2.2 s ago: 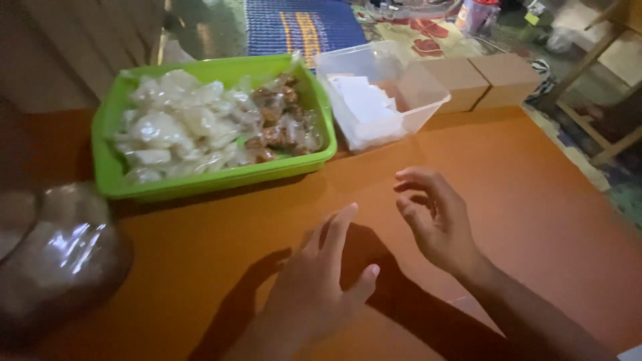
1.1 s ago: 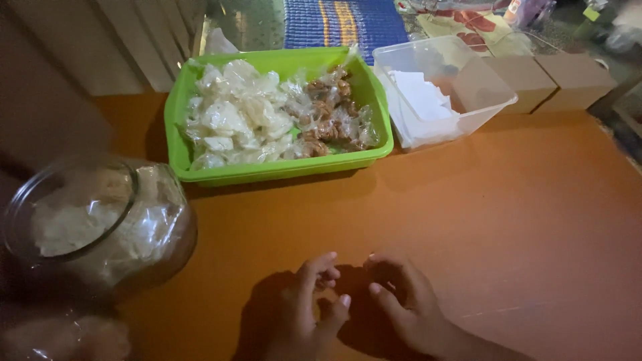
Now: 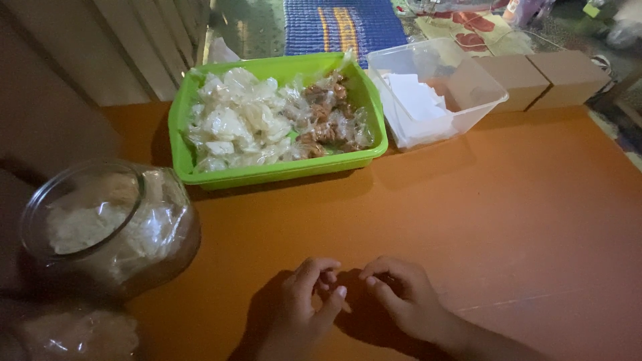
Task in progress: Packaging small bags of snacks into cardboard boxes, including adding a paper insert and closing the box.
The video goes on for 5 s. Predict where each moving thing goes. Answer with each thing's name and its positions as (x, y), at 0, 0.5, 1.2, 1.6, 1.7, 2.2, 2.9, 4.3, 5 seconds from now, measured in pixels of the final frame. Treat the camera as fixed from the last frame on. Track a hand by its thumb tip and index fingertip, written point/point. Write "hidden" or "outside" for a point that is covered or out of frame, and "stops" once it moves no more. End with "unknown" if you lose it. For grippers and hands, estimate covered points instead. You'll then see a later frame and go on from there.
left hand: (340, 292)/(337, 269) (351, 299)/(347, 272) outside outside outside unknown
right hand: (370, 278)/(362, 283) (376, 277)/(366, 277) (331, 316)/(326, 322) (225, 358)/(239, 353) (173, 349)/(186, 344) outside outside outside outside

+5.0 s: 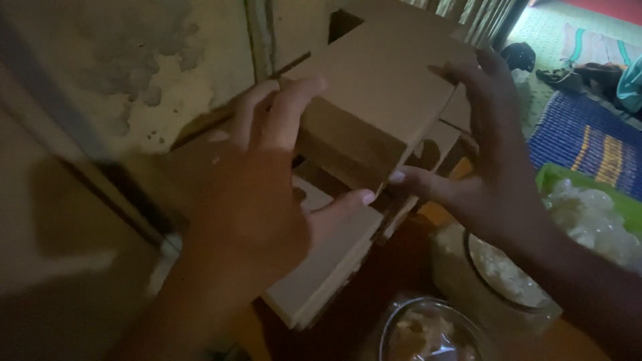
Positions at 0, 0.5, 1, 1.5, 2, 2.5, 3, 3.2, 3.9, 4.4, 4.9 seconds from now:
brown cardboard box with hinged lid: (373, 102) (483, 161) outside outside outside outside outside outside outside outside outside
left hand: (366, 195)/(324, 86) (461, 292)/(423, 149) outside outside outside outside outside outside outside outside outside
right hand: (390, 181)/(436, 73) (486, 263)/(638, 130) outside outside outside outside outside outside outside outside outside

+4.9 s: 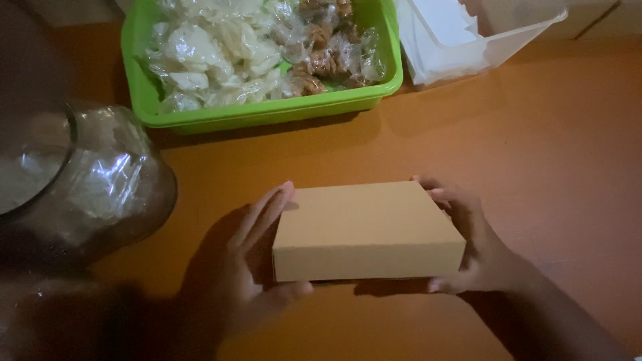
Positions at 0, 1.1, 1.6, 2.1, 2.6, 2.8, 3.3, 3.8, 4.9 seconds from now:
brown cardboard box with hinged lid: (365, 236) (357, 229) (352, 220) (352, 224) (354, 230) (356, 234) (355, 229) (355, 227) (349, 222)
left hand: (311, 287)/(285, 187) (279, 239)/(253, 197) (285, 241)/(276, 186) (296, 242)/(280, 195) (296, 238)/(284, 209) (301, 239)/(282, 222) (301, 238)/(280, 197) (297, 238)/(266, 190) (298, 273)/(291, 231)
right hand: (430, 289)/(434, 197) (445, 294)/(407, 187) (436, 295)/(421, 188) (441, 295)/(404, 192) (438, 277)/(404, 192) (430, 275)/(407, 196) (431, 277)/(413, 190) (436, 271)/(412, 184) (439, 234)/(445, 201)

